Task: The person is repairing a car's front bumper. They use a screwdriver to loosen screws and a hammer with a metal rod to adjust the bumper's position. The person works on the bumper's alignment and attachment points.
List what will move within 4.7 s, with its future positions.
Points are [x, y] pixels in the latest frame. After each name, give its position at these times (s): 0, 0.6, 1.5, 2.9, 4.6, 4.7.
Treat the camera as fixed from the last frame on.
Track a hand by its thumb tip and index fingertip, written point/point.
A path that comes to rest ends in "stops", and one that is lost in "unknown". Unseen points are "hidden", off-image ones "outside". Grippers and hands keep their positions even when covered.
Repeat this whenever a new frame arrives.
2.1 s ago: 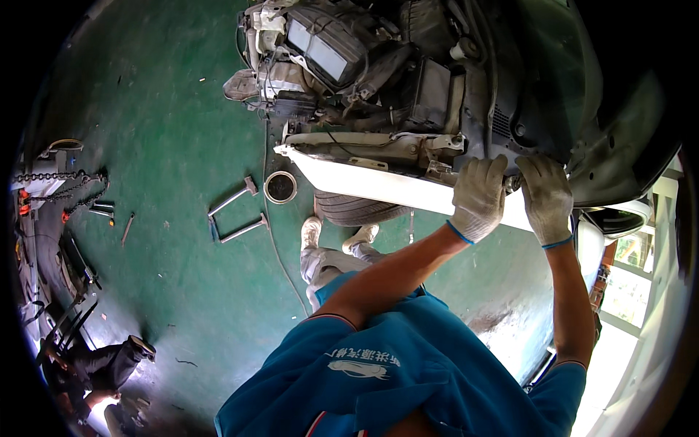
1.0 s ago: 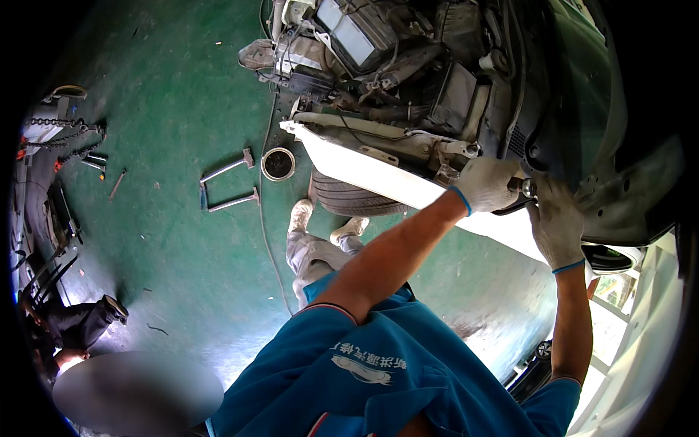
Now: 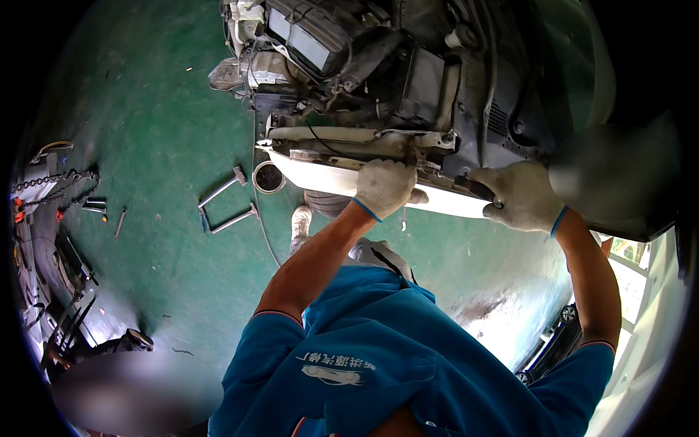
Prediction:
screwdriver with ratchet handle attached: [481, 190] [484, 200] [488, 200] [473, 194] [517, 246] [516, 246]
left hand: [423, 199]/[401, 181] [424, 200]/[402, 182] [427, 201]/[406, 182] [426, 199]/[406, 184] [457, 171]/[477, 162] [459, 172]/[478, 164]
right hand: [486, 198]/[481, 180] [472, 191]/[478, 195] [478, 188]/[478, 189] [486, 220]/[478, 183] [504, 253]/[513, 235] [505, 251]/[513, 233]

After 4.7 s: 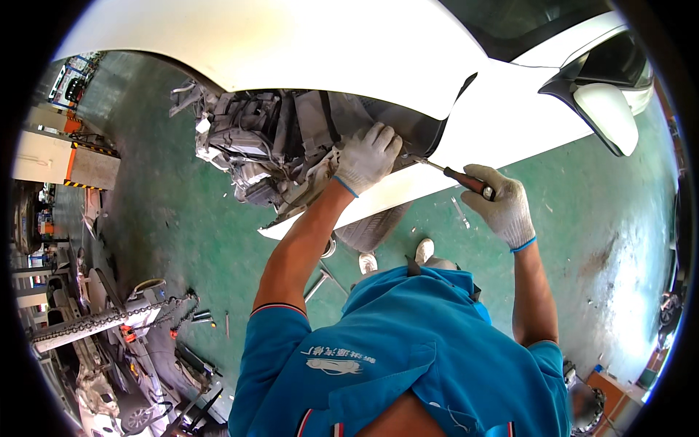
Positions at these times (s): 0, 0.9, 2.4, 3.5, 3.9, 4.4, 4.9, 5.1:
screwdriver with ratchet handle attached: [465, 181] [450, 161] [471, 197] [432, 255] [426, 263] stops
left hand: [392, 155]/[397, 136] [394, 154]/[387, 150] [399, 159]/[387, 149] [375, 164]/[387, 128] [390, 158]/[407, 132] [390, 155]/[409, 137] [395, 155]/[415, 125] [392, 161]/[405, 131]
right hand: [470, 195]/[472, 170] [446, 175]/[440, 154] [458, 212]/[458, 189] [432, 239]/[434, 234] [425, 181]/[424, 173] [426, 159]/[426, 152] [413, 150]/[415, 143] [412, 161]/[415, 153]

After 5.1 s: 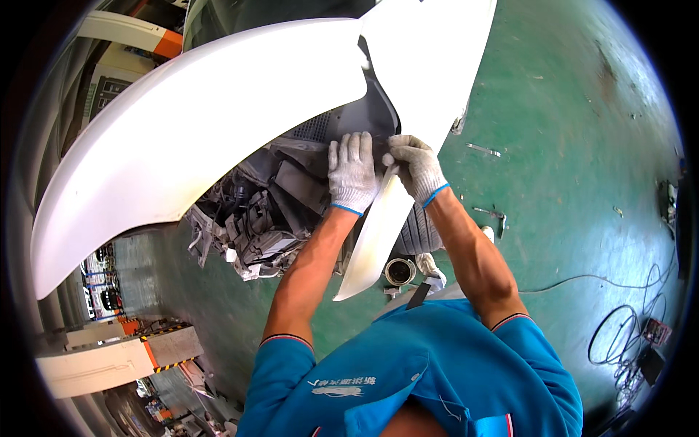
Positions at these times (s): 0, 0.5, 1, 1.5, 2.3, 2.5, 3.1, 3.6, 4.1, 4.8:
left hand: [382, 163]/[366, 134] [372, 157]/[360, 125] [374, 156]/[364, 125] [375, 159]/[365, 124] [375, 156]/[366, 124] [374, 157]/[366, 125] [373, 156]/[364, 126] [373, 165]/[362, 141] [321, 187]/[297, 188] [367, 193]/[361, 185]
right hand: [393, 149]/[390, 142] [386, 155]/[389, 144] [390, 150]/[391, 141] [390, 151]/[391, 144] [391, 148]/[392, 140] [391, 148]/[391, 141] [385, 148]/[391, 140] [513, 262]/[511, 260] [505, 233]/[505, 227] [515, 219]/[509, 217]

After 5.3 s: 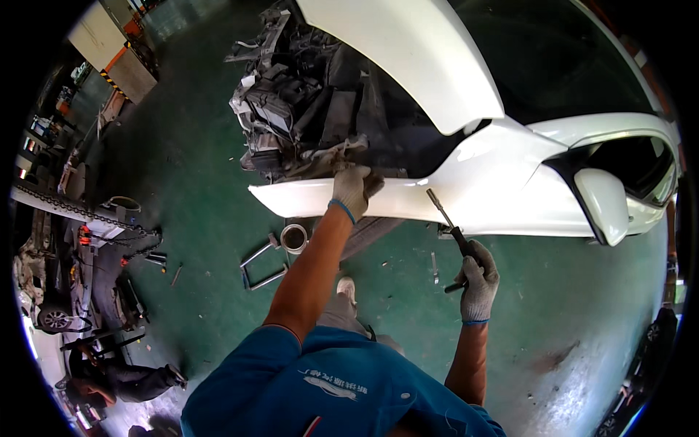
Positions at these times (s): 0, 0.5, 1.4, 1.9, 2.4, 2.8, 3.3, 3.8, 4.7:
screwdriver with ratchet handle attached: [458, 237] [454, 183] [425, 179] [428, 175] [432, 179] [430, 176] [461, 182] [451, 186] [457, 184]
left hand: [363, 165]/[367, 164] [374, 161]/[378, 159] [380, 175]/[380, 161] [385, 178]/[382, 166] [388, 178]/[383, 164] [412, 187]/[419, 185] [429, 171]/[439, 170] [432, 165]/[446, 167] [433, 167]/[444, 176]
right hand: [469, 260]/[470, 243] [463, 194]/[467, 178] [432, 191]/[423, 177] [434, 184]/[431, 172] [421, 172]/[429, 178] [421, 174]/[424, 177] [440, 195]/[446, 174] [427, 174]/[428, 181] [444, 191]/[431, 170]

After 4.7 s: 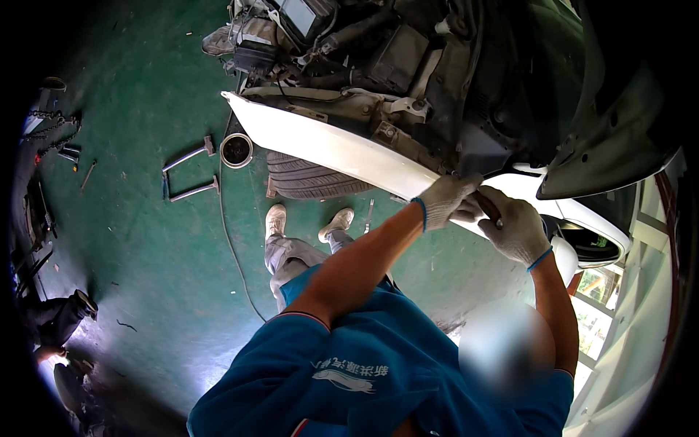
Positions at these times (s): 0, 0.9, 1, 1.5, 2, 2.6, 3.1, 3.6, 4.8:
screwdriver with ratchet handle attached: [487, 208] [482, 209] [482, 206] [485, 209] [483, 205] [483, 201] [485, 191] [480, 193] [486, 208]
left hand: [480, 183]/[481, 194] [442, 162]/[448, 154] [439, 166]/[448, 157] [437, 172]/[449, 157] stops
right hand: [487, 221]/[483, 192] [488, 176]/[490, 193] [476, 188]/[479, 196] [480, 183]/[475, 180] [483, 184]/[482, 198] [472, 198]/[477, 203] [477, 202]/[484, 196] [485, 214]/[489, 187] [486, 182]/[487, 196]

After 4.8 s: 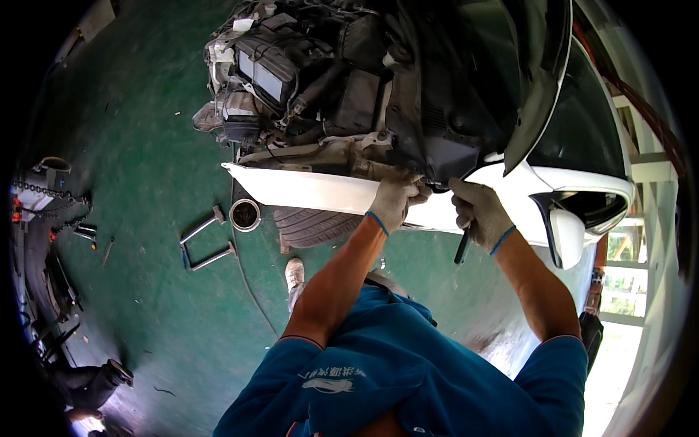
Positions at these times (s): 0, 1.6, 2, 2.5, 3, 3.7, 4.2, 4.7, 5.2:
right hand: [453, 181]/[459, 192] [460, 204]/[456, 186] [463, 201]/[460, 180] [454, 193]/[459, 197] [463, 212]/[461, 195] [451, 186]/[457, 197] [449, 194]/[451, 199] [472, 212]/[475, 192] [456, 192]/[458, 190]

